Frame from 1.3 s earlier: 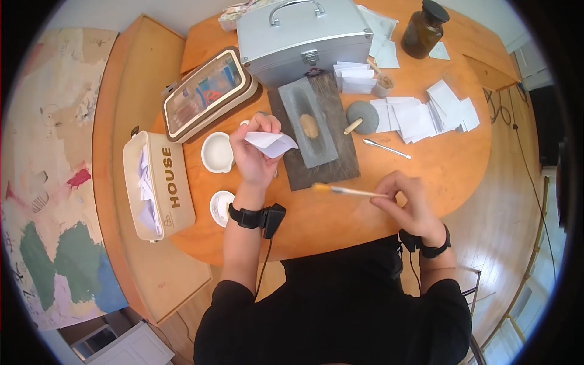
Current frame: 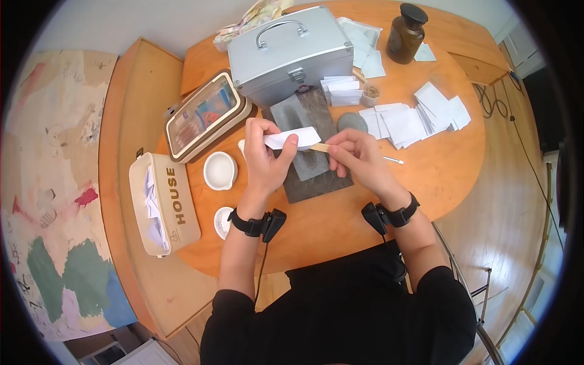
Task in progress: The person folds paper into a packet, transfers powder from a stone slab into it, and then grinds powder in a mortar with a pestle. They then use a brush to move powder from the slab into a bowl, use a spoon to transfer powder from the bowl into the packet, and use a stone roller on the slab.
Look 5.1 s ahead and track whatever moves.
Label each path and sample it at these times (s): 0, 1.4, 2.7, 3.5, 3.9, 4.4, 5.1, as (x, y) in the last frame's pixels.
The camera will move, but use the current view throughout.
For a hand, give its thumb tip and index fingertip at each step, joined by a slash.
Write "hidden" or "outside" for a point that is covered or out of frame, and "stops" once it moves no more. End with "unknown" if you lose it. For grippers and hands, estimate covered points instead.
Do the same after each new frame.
white folded paper packet: (292, 139) (258, 142) (257, 138) (297, 137) (283, 135) (249, 142) (285, 133)
small wooden-handled brush: (319, 147) (322, 159) (328, 157) (325, 148) (329, 151) (333, 155) (345, 148)
left hand: (295, 136)/(275, 133) (231, 126)/(252, 132) (226, 125)/(249, 129) (301, 132)/(291, 131) (275, 125)/(272, 125) (220, 120)/(251, 126) (295, 130)/(278, 124)
right hand: (333, 148)/(330, 149) (352, 169)/(350, 166) (353, 170)/(351, 166) (339, 154)/(339, 151) (347, 159)/(348, 157) (354, 165)/(354, 162) (371, 167)/(371, 162)

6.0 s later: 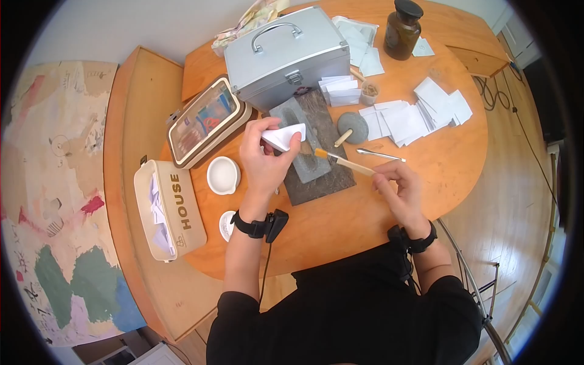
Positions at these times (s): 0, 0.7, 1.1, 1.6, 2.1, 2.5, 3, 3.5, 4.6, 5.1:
white folded paper packet: (284, 137) (252, 130) (264, 139) (284, 141) (286, 145) (288, 149) (286, 154) (272, 135) (274, 143) (248, 144)
small wooden-handled brush: (349, 164) (334, 171) (311, 154) (314, 152) (320, 155) (316, 166) (322, 163) (314, 149) (319, 159) (332, 169)
left hand: (297, 136)/(279, 122) (225, 121)/(250, 118) (229, 124)/(259, 121) (277, 135)/(272, 130) (288, 137)/(275, 133) (286, 146)/(277, 131) (291, 155)/(278, 131) (257, 148)/(254, 115) (267, 140)/(261, 123) (212, 145)/(250, 131)
right hand: (376, 176)/(376, 174) (363, 179)/(362, 176) (342, 167)/(342, 159) (322, 154)/(322, 151) (325, 156)/(324, 153) (324, 163)/(318, 171) (326, 160)/(317, 171) (336, 158)/(326, 167) (335, 170)/(334, 172) (351, 181)/(348, 180)

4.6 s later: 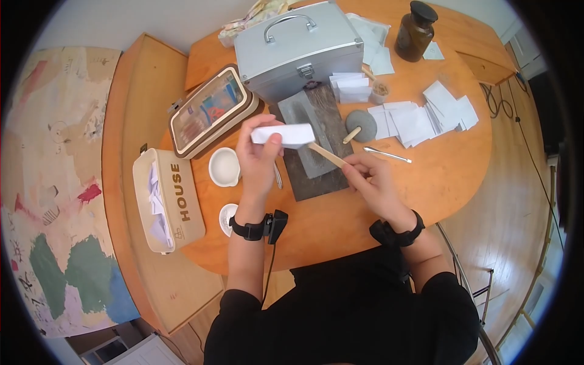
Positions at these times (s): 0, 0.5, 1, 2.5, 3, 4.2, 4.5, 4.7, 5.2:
white folded paper packet: (284, 136) (256, 136) (240, 185) (309, 220) (352, 212) (396, 125) (396, 125) hidden hidden
small wooden-handled brush: (328, 155) (339, 166) (331, 209) hidden (323, 206) (331, 213) (343, 191) (322, 150) (314, 131)
left hand: (277, 133)/(270, 114) (218, 135)/(259, 122) (194, 179)/(245, 166) (306, 209)/(311, 212) (311, 212)/(316, 214) (286, 211)/(288, 219) (279, 213)/(282, 220) stops
right hand: (344, 167)/(342, 169) (359, 179)/(356, 178) (350, 212)/(350, 211) (320, 206)/(314, 198) (369, 201)/(374, 200) (350, 213)/(352, 206) (369, 191)/(367, 189) (353, 143)/(345, 139) (341, 127)/(335, 124)

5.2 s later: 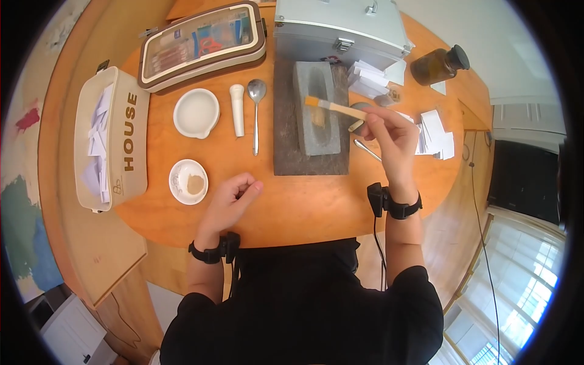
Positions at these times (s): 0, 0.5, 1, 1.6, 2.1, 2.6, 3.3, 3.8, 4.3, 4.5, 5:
small wooden-handled brush: (339, 109) (340, 104) (365, 123) (361, 131) (360, 131) (361, 121) (360, 122) (361, 125) (357, 130) (356, 144) (246, 174)
left hand: (261, 185)/(254, 196) (263, 183)/(251, 195) (308, 148)/(297, 155) (305, 152)/(294, 159) (285, 131)/(274, 153) (275, 130)/(265, 151) (275, 132)/(265, 153) (279, 135)/(266, 155) (298, 150)/(279, 166) (277, 162)/(259, 180) (249, 202)/(251, 198)
right hand: (369, 117)/(361, 111) (369, 112)/(361, 106) (391, 137)/(384, 130) (387, 146)/(382, 139) (389, 140)/(384, 136) (392, 124)/(387, 123) (391, 129)/(384, 128) (392, 130)/(387, 129) (392, 136)/(387, 135) (384, 155)/(381, 151) (265, 202)/(254, 191)

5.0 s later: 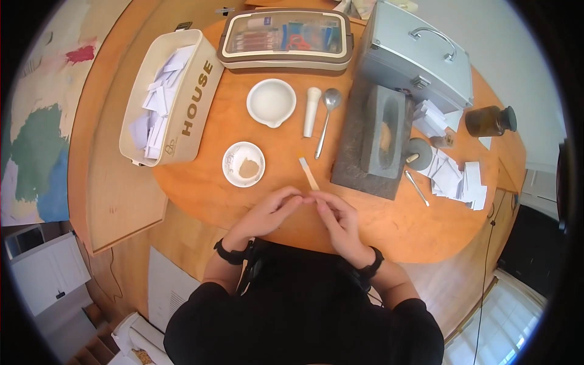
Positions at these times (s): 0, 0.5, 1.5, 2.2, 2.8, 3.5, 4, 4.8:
small wooden-handled brush: (308, 174) (287, 147) (282, 142) stops
small clear plastic cup of pellets: (443, 141) (443, 141) (461, 154) (365, 204) (352, 201) (350, 195) (353, 198) (342, 195)
thin metal spatula spoon: (417, 188) (417, 188) (417, 188) (417, 188) (417, 193) (437, 227) (394, 220) (380, 205)
left hand: (301, 200)/(303, 198) (277, 211)/(277, 211) (329, 212)/(332, 203) (369, 215)/(378, 185) (352, 211)/(360, 185) (350, 205)/(358, 179) (348, 207)/(361, 180) (343, 206)/(347, 181)
right hand: (319, 205)/(311, 192) (283, 181)/(287, 150) (455, 160)/(466, 150) (426, 193)/(429, 186) (420, 199)/(423, 199) (450, 272)/(436, 239) (402, 225)/(390, 223) (398, 204)/(380, 202)

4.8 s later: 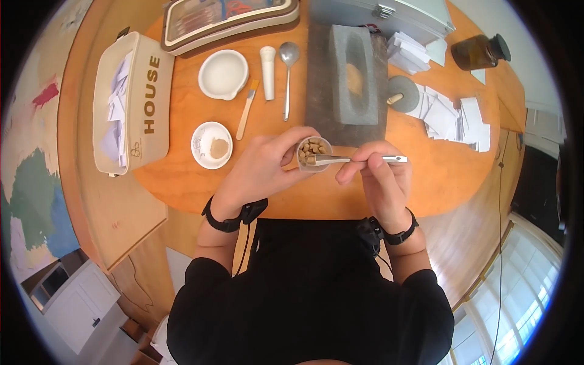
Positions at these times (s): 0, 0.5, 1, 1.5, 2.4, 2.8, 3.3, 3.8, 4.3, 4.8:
small clear plastic cup of pellets: (314, 154) (242, 185) (219, 181) (298, 158) (450, 73) (442, 64) stops
thin metal spatula spoon: (356, 160) (266, 111) (237, 79) (323, 128) (465, 66) (477, 63) (463, 62) (454, 60) stops
white ceramic mortar: (223, 74) (223, 74) (223, 74) (223, 74) (223, 74) (223, 74) (223, 74) (223, 74) (223, 75) (213, 96)
white ceramic pestle: (268, 72) (268, 72) (268, 72) (268, 72) (268, 72) (268, 72) (268, 72) (268, 72) (268, 72) (262, 56)
small brown pellet: (310, 160) (244, 112) (227, 74) (227, 74) (227, 74) (227, 74) (227, 74) (227, 74) (227, 74) (222, 88)
left hand: (316, 167)/(315, 138) (246, 195)/(241, 172) (228, 192)/(220, 169) (300, 175)/(296, 139) (319, 181)/(325, 161) (308, 180)/(312, 162) (299, 180)/(304, 163) (283, 169)/(284, 153) (205, 84)/(197, 81) (196, 106)/(196, 88)
right hand: (377, 155)/(354, 156) (282, 106)/(262, 107) (250, 87)/(239, 82) (306, 176)/(305, 141) (442, 74)/(456, 63) (459, 72)/(467, 62) (469, 63)/(461, 63) (457, 62)/(451, 57) (415, 148)/(412, 119) (256, 79)/(268, 66)

